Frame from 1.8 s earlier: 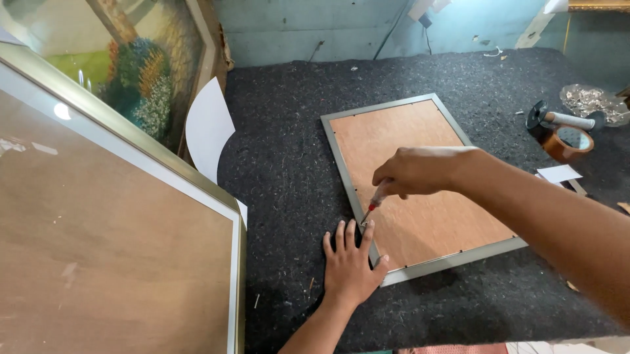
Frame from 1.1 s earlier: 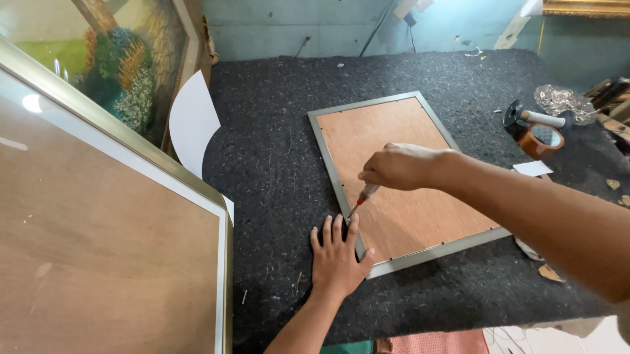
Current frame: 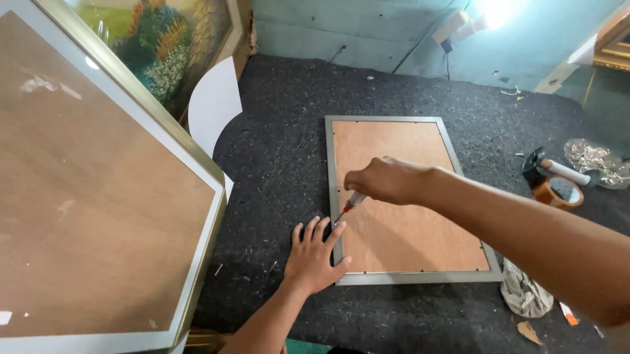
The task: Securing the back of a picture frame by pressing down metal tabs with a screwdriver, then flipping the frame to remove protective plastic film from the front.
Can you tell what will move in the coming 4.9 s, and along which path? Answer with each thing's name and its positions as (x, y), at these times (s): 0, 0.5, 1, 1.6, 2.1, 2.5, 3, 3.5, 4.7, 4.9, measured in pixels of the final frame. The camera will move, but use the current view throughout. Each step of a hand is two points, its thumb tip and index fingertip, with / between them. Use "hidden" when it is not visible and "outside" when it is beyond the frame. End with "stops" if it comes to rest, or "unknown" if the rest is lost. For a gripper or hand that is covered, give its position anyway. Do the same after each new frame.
right hand: (352, 191)/(352, 190) (353, 201)/(351, 204) (362, 195)/(343, 189) (360, 194)/(367, 186) (377, 208)/(369, 203) (342, 193)/(355, 200) (346, 203)/(347, 204) (365, 194)/(351, 200) (339, 179)/(360, 199) (337, 180)/(377, 206)

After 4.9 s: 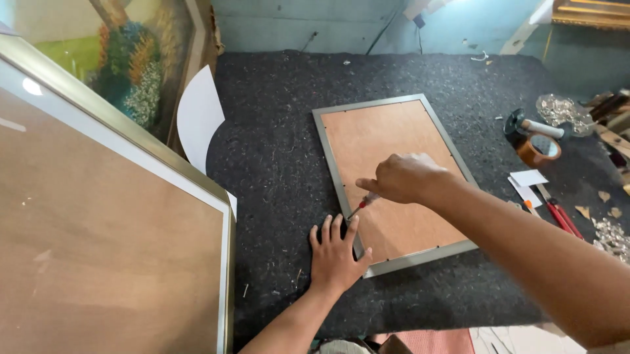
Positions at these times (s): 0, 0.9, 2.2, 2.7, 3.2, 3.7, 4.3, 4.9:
screwdriver with clear and red handle: (365, 202) (367, 202) (364, 192) (362, 196) (365, 199) (373, 207) (485, 224) (543, 197)
left hand: (369, 249)/(356, 217) (372, 250)/(357, 218) (381, 250)/(365, 225) (375, 249)/(358, 219) (371, 248)/(353, 218) (371, 249)/(354, 221) (386, 245)/(368, 225) (506, 218)/(485, 195)
right hand: (355, 183)/(399, 201) (365, 185)/(387, 200) (374, 177)/(396, 186) (396, 190)/(382, 187) (370, 184)/(390, 198) (380, 205)/(385, 201) (504, 235)/(498, 228) (565, 197)/(559, 188)

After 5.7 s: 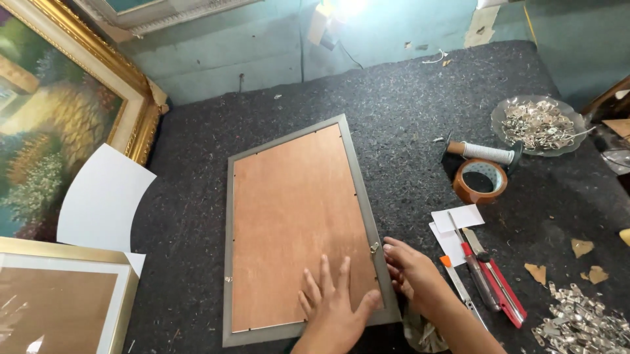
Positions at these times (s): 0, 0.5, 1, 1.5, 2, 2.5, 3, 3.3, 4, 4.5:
small gold picture frame with wooden backing: (298, 228) (296, 194) (268, 162) (258, 235) (305, 206) (309, 211) (306, 208) stops
bunch of clear plastic film strips: hidden hidden hidden hidden hidden hidden hidden hidden (273, 236) (270, 257)
left hand: (375, 291)/(348, 258) (409, 185)/(360, 154) (209, 185)/(210, 142) (135, 311)/(145, 270) (208, 249)/(203, 236) (202, 286)/(206, 276) (196, 288)/(194, 280) (197, 289)/(199, 284) (223, 284)/(213, 285) (268, 299)/(278, 294)
right hand: (387, 245)/(383, 238) (375, 248)/(360, 198) (247, 297)/(250, 207) (306, 277)/(310, 257) (334, 275)/(348, 254) (360, 309)/(365, 288) (345, 300)/(352, 287) (328, 290)/(330, 279) (272, 306)/(269, 296) (267, 306)/(272, 297)

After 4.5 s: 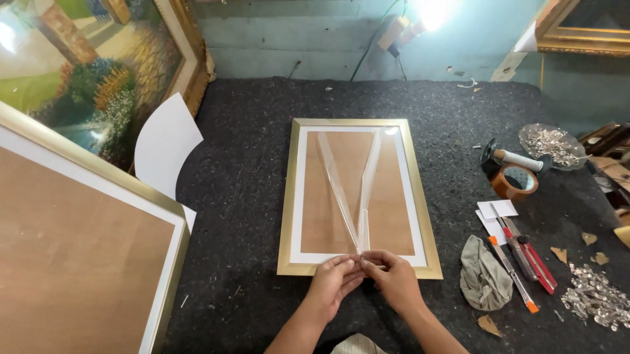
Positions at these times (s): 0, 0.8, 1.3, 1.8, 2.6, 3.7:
bunch of clear plastic film strips: (358, 221) (360, 171) (358, 153) (361, 153) (367, 163) (388, 230)
left hand: (352, 261)/(360, 258) (362, 186)/(368, 188) (358, 152)/(353, 170) (359, 156)/(361, 171) (375, 165)/(390, 170) (326, 237)/(323, 258)
right hand: (362, 263)/(360, 258) (415, 219)/(406, 220) (418, 137)/(412, 137) (407, 111)/(398, 106) (400, 174)/(398, 164) (413, 200)/(427, 212)

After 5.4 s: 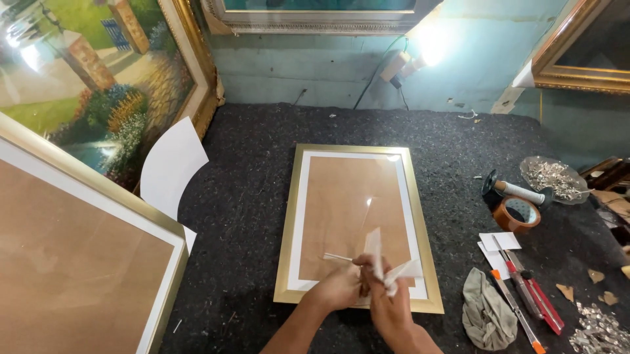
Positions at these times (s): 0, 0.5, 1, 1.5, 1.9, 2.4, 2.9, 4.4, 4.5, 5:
bunch of clear plastic film strips: (379, 269) (362, 254) (377, 268) (369, 276) (382, 276) (368, 262) (367, 266) (385, 257) (384, 256) (390, 258)
left hand: (367, 277)/(364, 289) (349, 279)/(349, 283) (358, 272)/(361, 261) (377, 283)/(368, 280) (380, 282)/(380, 280) (369, 269)/(360, 265) (354, 267)/(354, 260) (392, 262)/(383, 257) (388, 261)/(380, 255) (376, 263)/(378, 243)
right hand: (372, 267)/(358, 262) (357, 253)/(345, 253) (378, 247)/(368, 266) (360, 253)/(377, 265) (378, 250)/(387, 269) (368, 277)/(362, 273) (374, 272)/(359, 260) (390, 262)/(381, 252) (392, 259)/(386, 241) (400, 259)/(392, 240)

